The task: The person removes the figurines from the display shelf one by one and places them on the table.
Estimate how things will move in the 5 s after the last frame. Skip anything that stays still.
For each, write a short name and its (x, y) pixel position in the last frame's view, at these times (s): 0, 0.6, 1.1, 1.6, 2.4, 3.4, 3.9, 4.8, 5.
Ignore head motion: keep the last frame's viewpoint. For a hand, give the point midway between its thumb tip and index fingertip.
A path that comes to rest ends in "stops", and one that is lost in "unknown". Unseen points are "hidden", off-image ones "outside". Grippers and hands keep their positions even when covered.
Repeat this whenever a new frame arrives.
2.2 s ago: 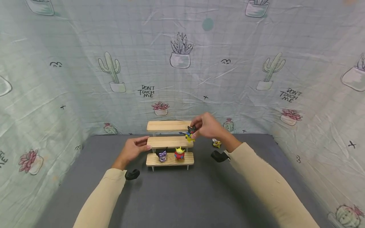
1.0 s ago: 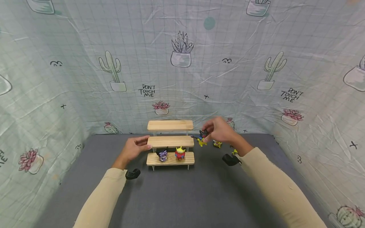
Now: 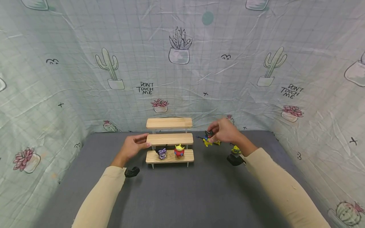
dark blue and yellow figurine: (208, 139) (211, 140) (214, 141) (215, 142) (218, 144) stops
right hand: (207, 137) (210, 138) (213, 140) (215, 141) (218, 143) stops

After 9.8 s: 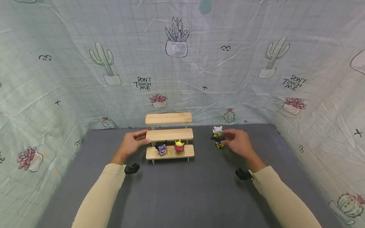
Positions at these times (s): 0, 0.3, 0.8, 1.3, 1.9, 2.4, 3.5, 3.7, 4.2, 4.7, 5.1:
red and yellow alien figurine: (180, 147) (180, 147) (180, 147) (180, 147) (180, 147) (180, 146) (178, 147) (179, 147) (187, 147) (195, 148) (201, 148)
right hand: (221, 138) (214, 142) (204, 148) (195, 150) (182, 147) (176, 147) (175, 147) (176, 147) (184, 148) (193, 148) (199, 148)

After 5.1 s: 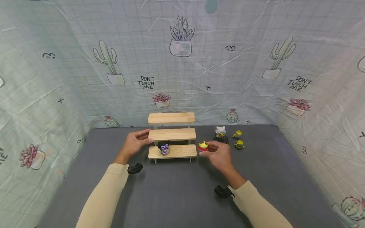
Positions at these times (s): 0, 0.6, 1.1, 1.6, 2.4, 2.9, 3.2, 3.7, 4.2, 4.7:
red and yellow alien figurine: (204, 148) (210, 149) (215, 151) (219, 151) (225, 151) (229, 152) (231, 153) (233, 153) (235, 153) (238, 154)
right hand: (202, 148) (209, 150) (214, 151) (218, 152) (224, 152) (228, 153) (230, 153) (232, 154) (235, 153) (237, 154)

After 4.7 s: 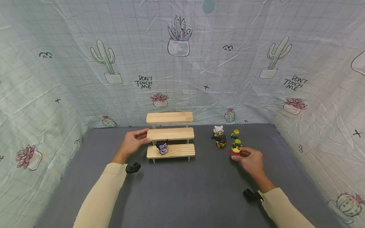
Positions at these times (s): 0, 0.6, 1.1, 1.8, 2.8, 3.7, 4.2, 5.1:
right hand: (235, 153) (237, 153) (239, 153) (242, 153) (242, 153) (240, 152) (243, 152) (243, 143)

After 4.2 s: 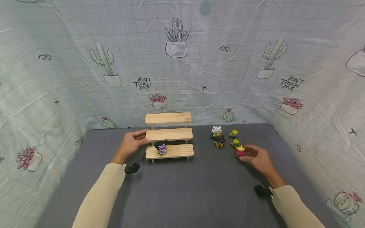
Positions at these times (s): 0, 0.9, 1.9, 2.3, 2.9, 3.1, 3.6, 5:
right hand: (241, 152) (241, 143) (213, 149) (202, 149) (185, 150) (181, 150) (173, 149) (158, 145)

